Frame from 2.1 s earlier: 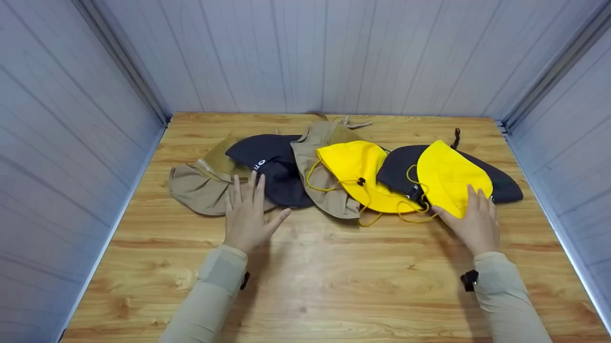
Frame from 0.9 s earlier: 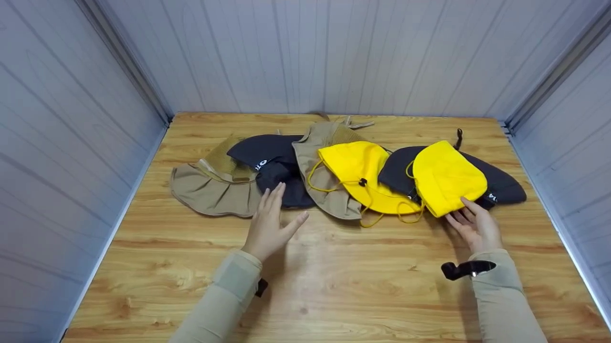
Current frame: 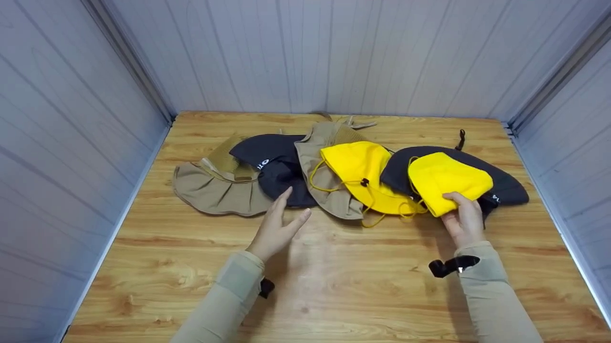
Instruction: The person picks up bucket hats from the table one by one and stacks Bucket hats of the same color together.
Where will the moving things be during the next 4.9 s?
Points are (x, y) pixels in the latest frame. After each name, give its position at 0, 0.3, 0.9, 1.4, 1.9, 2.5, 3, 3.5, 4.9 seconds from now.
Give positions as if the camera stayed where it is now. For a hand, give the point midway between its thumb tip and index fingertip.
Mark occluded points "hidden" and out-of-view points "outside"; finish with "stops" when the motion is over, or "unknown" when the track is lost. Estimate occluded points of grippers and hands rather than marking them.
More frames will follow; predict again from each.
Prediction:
yellow bucket hat with green sprout: (446, 181) (437, 175) (401, 182) (366, 196) (355, 197) (343, 192) (335, 187) (334, 189) (345, 194)
left hand: (297, 196) (304, 195) (319, 199) (329, 198) (321, 200) (312, 202) (310, 201) (313, 207) (310, 202)
right hand: (446, 184) (436, 180) (404, 191) (377, 211) (372, 217) (375, 206) (378, 199) (381, 198) (392, 199)

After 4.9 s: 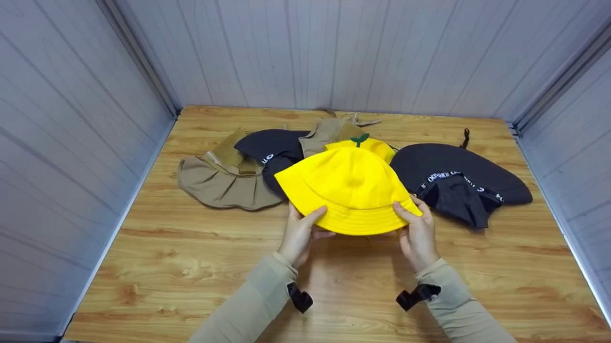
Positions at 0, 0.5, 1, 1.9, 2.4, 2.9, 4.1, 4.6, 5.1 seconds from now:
yellow bucket hat with green sprout: (349, 189) (356, 193) (357, 197) (345, 208) (328, 226) (306, 251) (285, 258) (280, 256) (279, 255)
left hand: (314, 196) (306, 192) (303, 192) (291, 198) (279, 211) (258, 245) (237, 251) (232, 247) (233, 245)
right hand: (396, 195) (401, 197) (403, 198) (393, 204) (374, 219) (352, 244) (332, 257) (326, 255) (324, 254)

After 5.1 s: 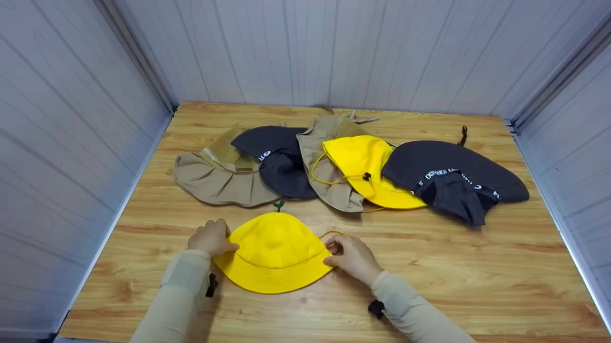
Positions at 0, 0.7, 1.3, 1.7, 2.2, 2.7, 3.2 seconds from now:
left hand: (230, 242) (231, 245) (237, 243) (247, 239) (277, 230) (291, 234) (296, 232)
right hand: (321, 251) (324, 247) (371, 214) (406, 205) (428, 206) (437, 198) (440, 192)

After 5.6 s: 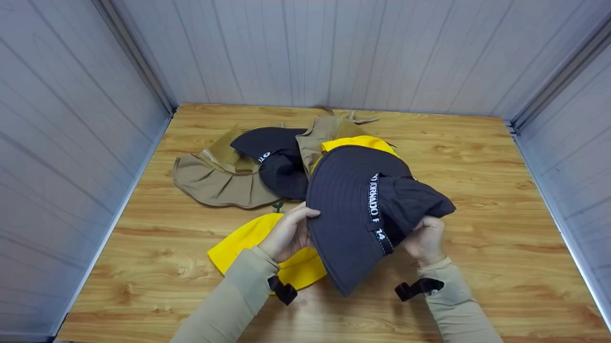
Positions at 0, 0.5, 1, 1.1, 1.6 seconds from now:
dark gray bucket hat with lettered band: hidden (363, 204) (344, 181) (337, 175) (335, 174)

